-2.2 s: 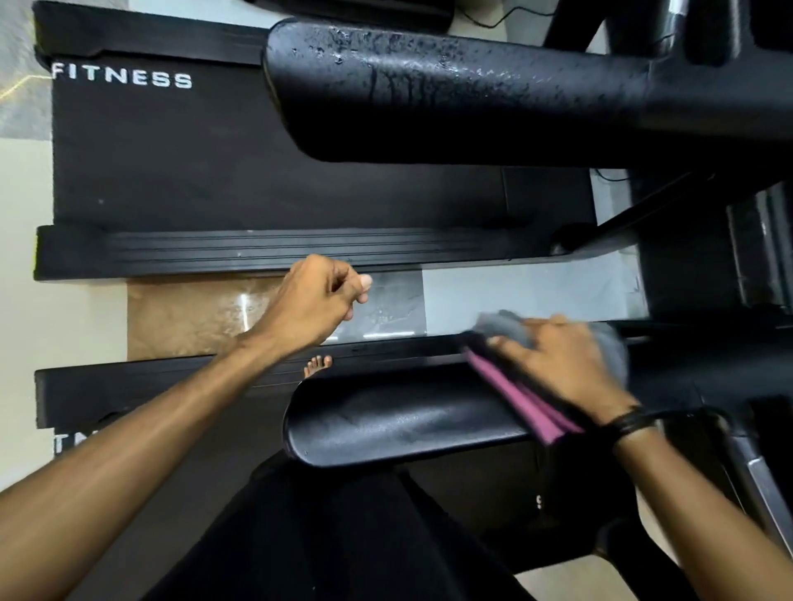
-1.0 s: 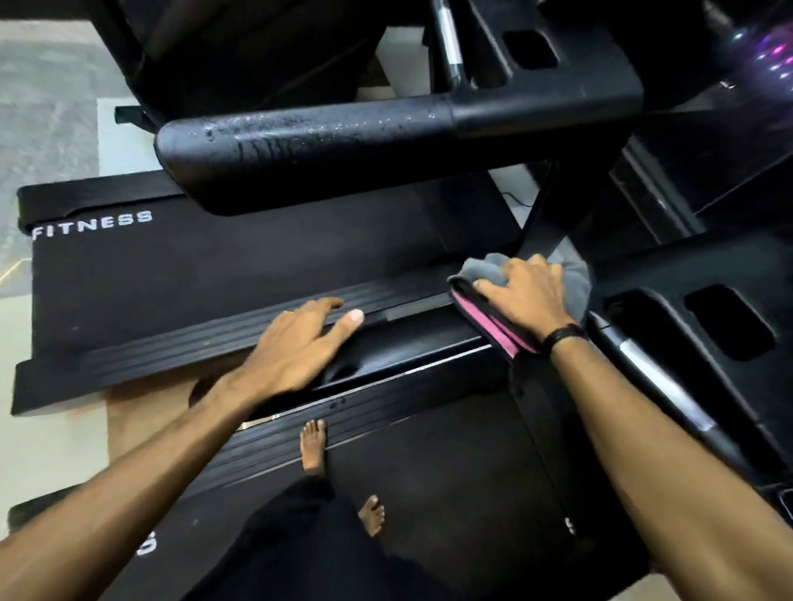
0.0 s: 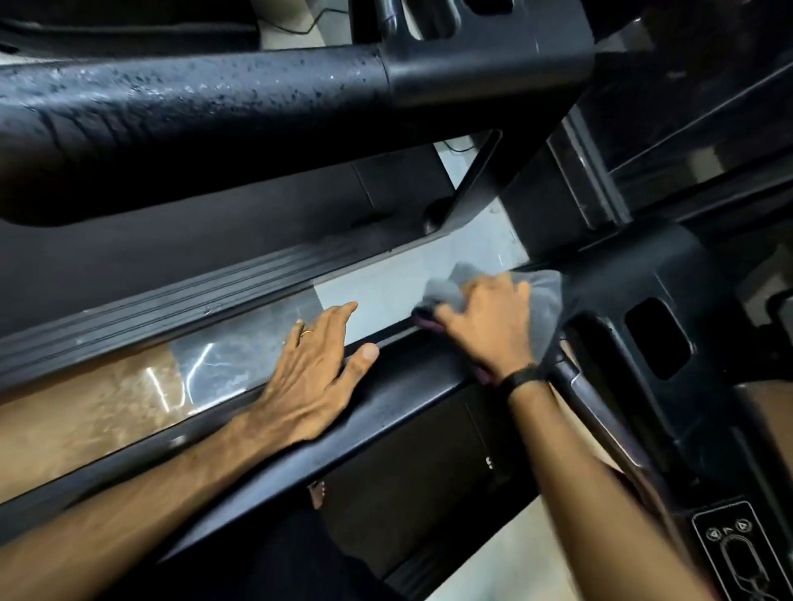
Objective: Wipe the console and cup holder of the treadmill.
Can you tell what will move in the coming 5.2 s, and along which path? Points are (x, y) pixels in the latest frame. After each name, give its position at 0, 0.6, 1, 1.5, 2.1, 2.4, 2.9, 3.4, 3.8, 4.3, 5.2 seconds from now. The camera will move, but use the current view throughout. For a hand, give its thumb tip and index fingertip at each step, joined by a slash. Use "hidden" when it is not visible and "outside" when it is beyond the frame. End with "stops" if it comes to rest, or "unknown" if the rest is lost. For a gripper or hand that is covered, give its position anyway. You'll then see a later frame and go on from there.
grey and pink cleaning cloth: (496, 316) (402, 365) (364, 378) (276, 417) (204, 454) (404, 355) (333, 399) (373, 377) (373, 361) (458, 332) (544, 264)
left hand: (370, 346)/(356, 303) (318, 306)/(329, 287) (259, 296)/(286, 287) (260, 291)/(263, 316) (254, 285)/(252, 303) (252, 301)/(245, 319) (185, 373)/(185, 372) (234, 369)/(242, 353) (320, 312)/(321, 301) (429, 293)/(412, 290) (496, 228)/(475, 242)
right hand: (430, 310)/(456, 313) (343, 371)/(367, 361) (294, 391)/(329, 380) (174, 464)/(219, 445) (129, 505)/(164, 459) (328, 370)/(341, 348) (299, 438)/(298, 397) (366, 392)/(374, 358) (310, 379)/(328, 360) (399, 358)/(410, 339) (494, 268)/(509, 272)

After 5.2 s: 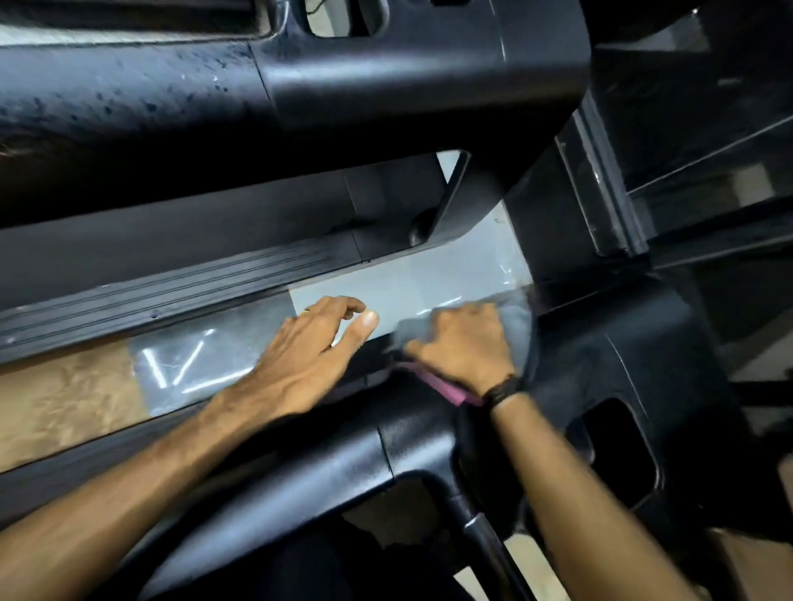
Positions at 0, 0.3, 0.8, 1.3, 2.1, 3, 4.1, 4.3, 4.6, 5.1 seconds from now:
grey and pink cleaning cloth: (468, 344) (542, 334) (516, 323) (524, 310) (620, 330) (611, 373) (644, 322) (581, 360) (654, 299) (570, 312)
left hand: (370, 314)/(372, 312) (349, 298)/(353, 309) (326, 265)/(330, 287) (382, 279)/(385, 305) (456, 303)/(449, 327) (486, 336)/(482, 338) (528, 285)/(511, 308) (551, 276)/(536, 296) (580, 295)/(555, 292) (536, 252)/(521, 257)
right hand: (398, 346)/(428, 345) (492, 322)/(512, 319) (458, 319)/(488, 319) (480, 300)/(510, 298) (592, 301)/(603, 316) (574, 342)/(590, 352) (609, 291)/(625, 305) (534, 352)/(543, 341) (592, 285)/(610, 294) (523, 299)/(542, 301)

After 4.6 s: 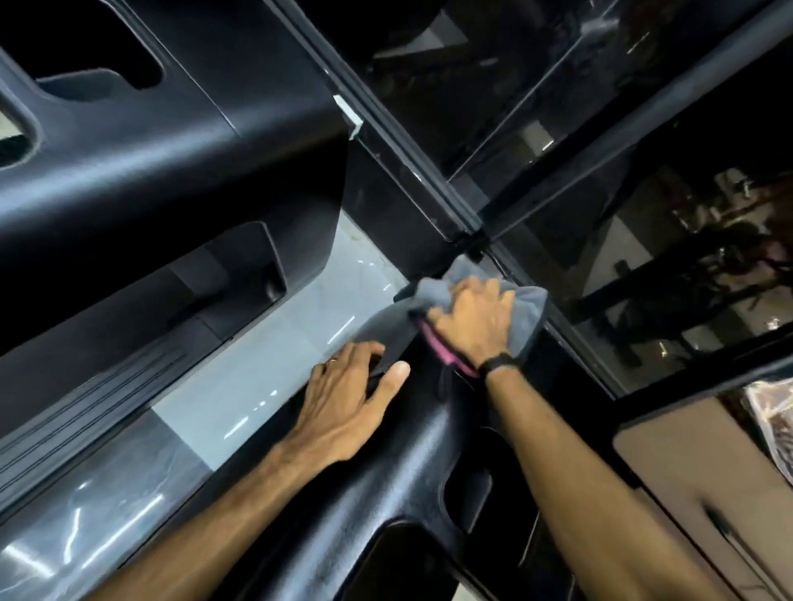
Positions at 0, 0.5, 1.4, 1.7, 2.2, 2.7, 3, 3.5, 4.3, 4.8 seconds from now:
grey and pink cleaning cloth: (477, 312) (415, 353) (492, 334) (468, 396) (477, 413) (501, 417) (539, 347) (524, 375) (547, 403) (475, 555)
left hand: (397, 363)/(386, 349) (340, 332)/(343, 324) (427, 302)/(417, 295) (430, 310)/(422, 305) (422, 321)/(411, 318) (456, 343)/(437, 331) (466, 355)/(445, 339) (466, 372)/(445, 348) (484, 384)/(466, 352) (421, 358)/(413, 323)
right hand: (421, 321)/(443, 318) (365, 361)/(388, 348) (466, 302)/(479, 305) (426, 390)/(435, 373) (458, 388)/(472, 383) (476, 395)/(488, 384) (508, 336)/(528, 332) (500, 349)/(513, 344) (534, 389)/(573, 365) (409, 537)/(424, 477)

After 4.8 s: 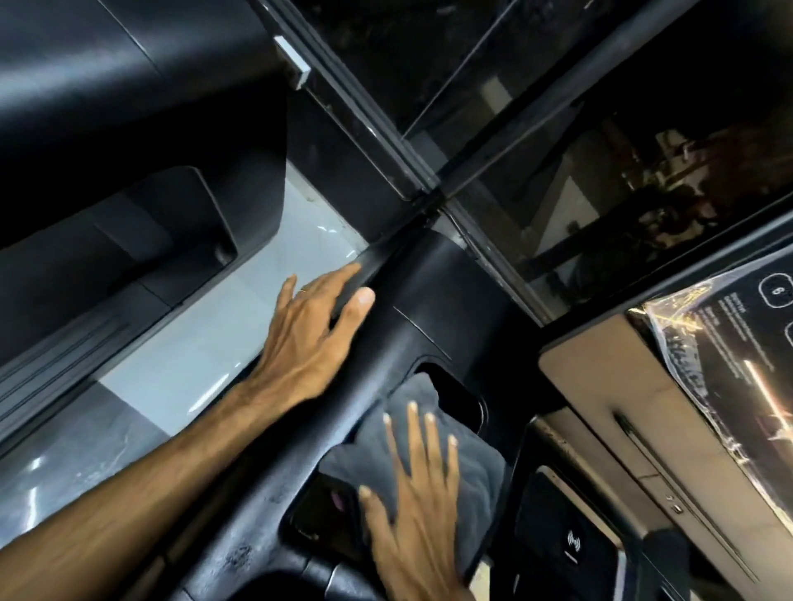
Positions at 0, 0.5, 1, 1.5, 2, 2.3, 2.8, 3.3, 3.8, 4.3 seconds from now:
grey and pink cleaning cloth: (415, 468) (430, 475) (435, 423) (441, 417) (426, 423) (432, 412) (571, 450) (515, 525) (551, 514) (538, 514)
left hand: (356, 289)/(353, 262) (387, 303)/(382, 274) (367, 316)/(363, 285) (400, 338)/(397, 295) (371, 345)/(364, 291) (418, 344)/(410, 290) (505, 392)/(498, 341) (522, 440)/(507, 396) (520, 485)/(500, 437) (508, 452)/(502, 415)
right hand: (353, 458)/(369, 408) (395, 489)/(415, 427) (396, 470)/(423, 397) (368, 431)/(416, 461) (406, 410)/(376, 429) (361, 422)/(377, 415) (584, 471)/(573, 437) (488, 579)/(498, 463) (517, 515)/(521, 460) (505, 536)/(494, 472)

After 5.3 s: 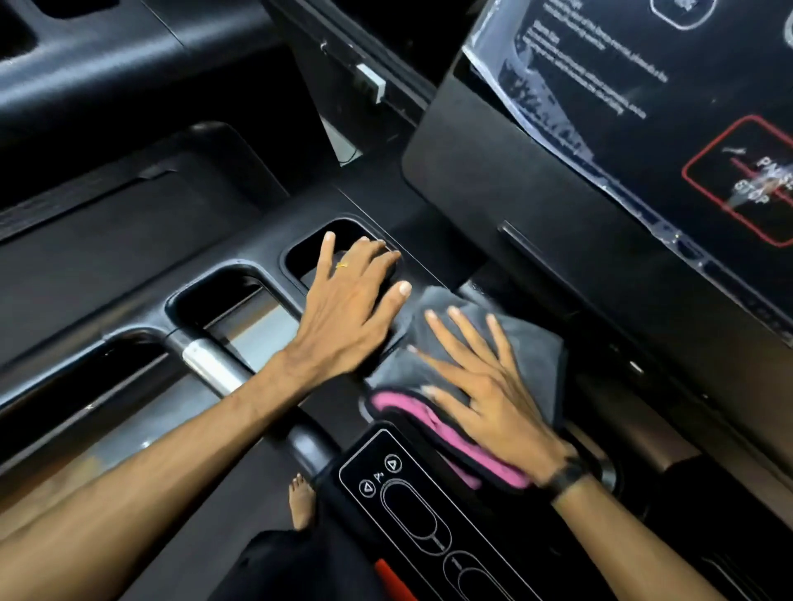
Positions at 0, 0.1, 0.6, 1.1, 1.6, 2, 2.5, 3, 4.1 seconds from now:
grey and pink cleaning cloth: (468, 378) (466, 378) (507, 414) (523, 439) (511, 415) (651, 561) (609, 495) (553, 438) (607, 489)
left hand: (401, 279)/(393, 257) (408, 283)/(398, 259) (438, 295)/(424, 266) (465, 304)/(452, 283) (446, 315)/(432, 293) (446, 323)/(437, 300) (439, 321)/(438, 295) (490, 336)/(494, 296) (448, 321)/(455, 270)
right hand: (428, 379)/(413, 336) (442, 394)/(430, 350) (475, 419)/(464, 369) (484, 466)/(487, 398) (469, 412)/(467, 359) (620, 533)/(614, 475) (564, 443)/(587, 390) (534, 413)/(554, 353) (550, 448)/(572, 381)

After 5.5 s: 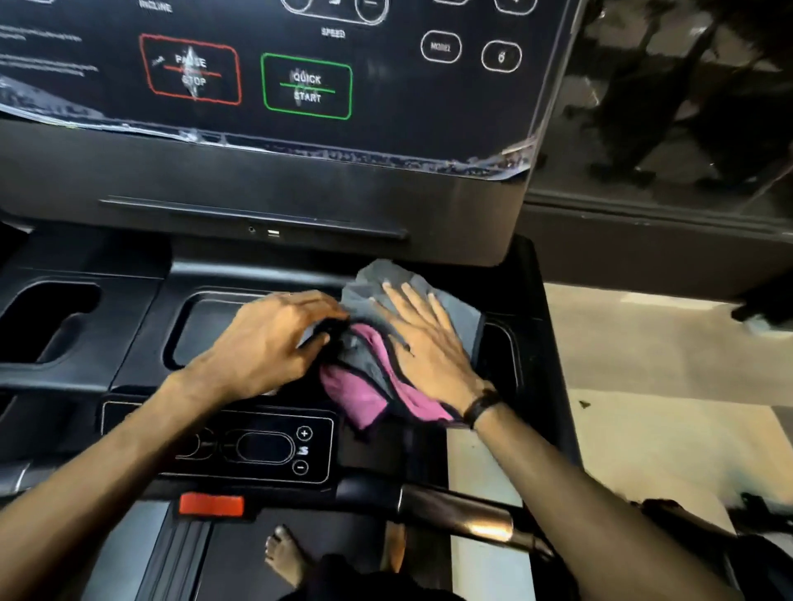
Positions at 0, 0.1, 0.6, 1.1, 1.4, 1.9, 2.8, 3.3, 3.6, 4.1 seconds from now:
grey and pink cleaning cloth: (399, 347) (407, 371) (460, 314) (540, 408) (534, 394) (529, 366) (488, 390) (542, 409) (534, 403) (527, 377)
left hand: (333, 338)/(345, 318) (350, 346)/(359, 315) (418, 395)/(428, 313) (397, 423)/(400, 326) (403, 394)/(403, 307) (415, 389)/(416, 318) (457, 353)/(462, 297) (464, 348)/(473, 296) (464, 348)/(476, 311) (453, 364)/(424, 298)
right hand: (388, 344)/(378, 309) (387, 384)/(377, 347) (468, 300)/(466, 276) (565, 414)/(560, 401) (551, 387)/(565, 368) (548, 370)/(564, 359) (480, 409)/(503, 382) (560, 391)/(578, 407) (502, 377)/(547, 361) (503, 350)/(531, 316)

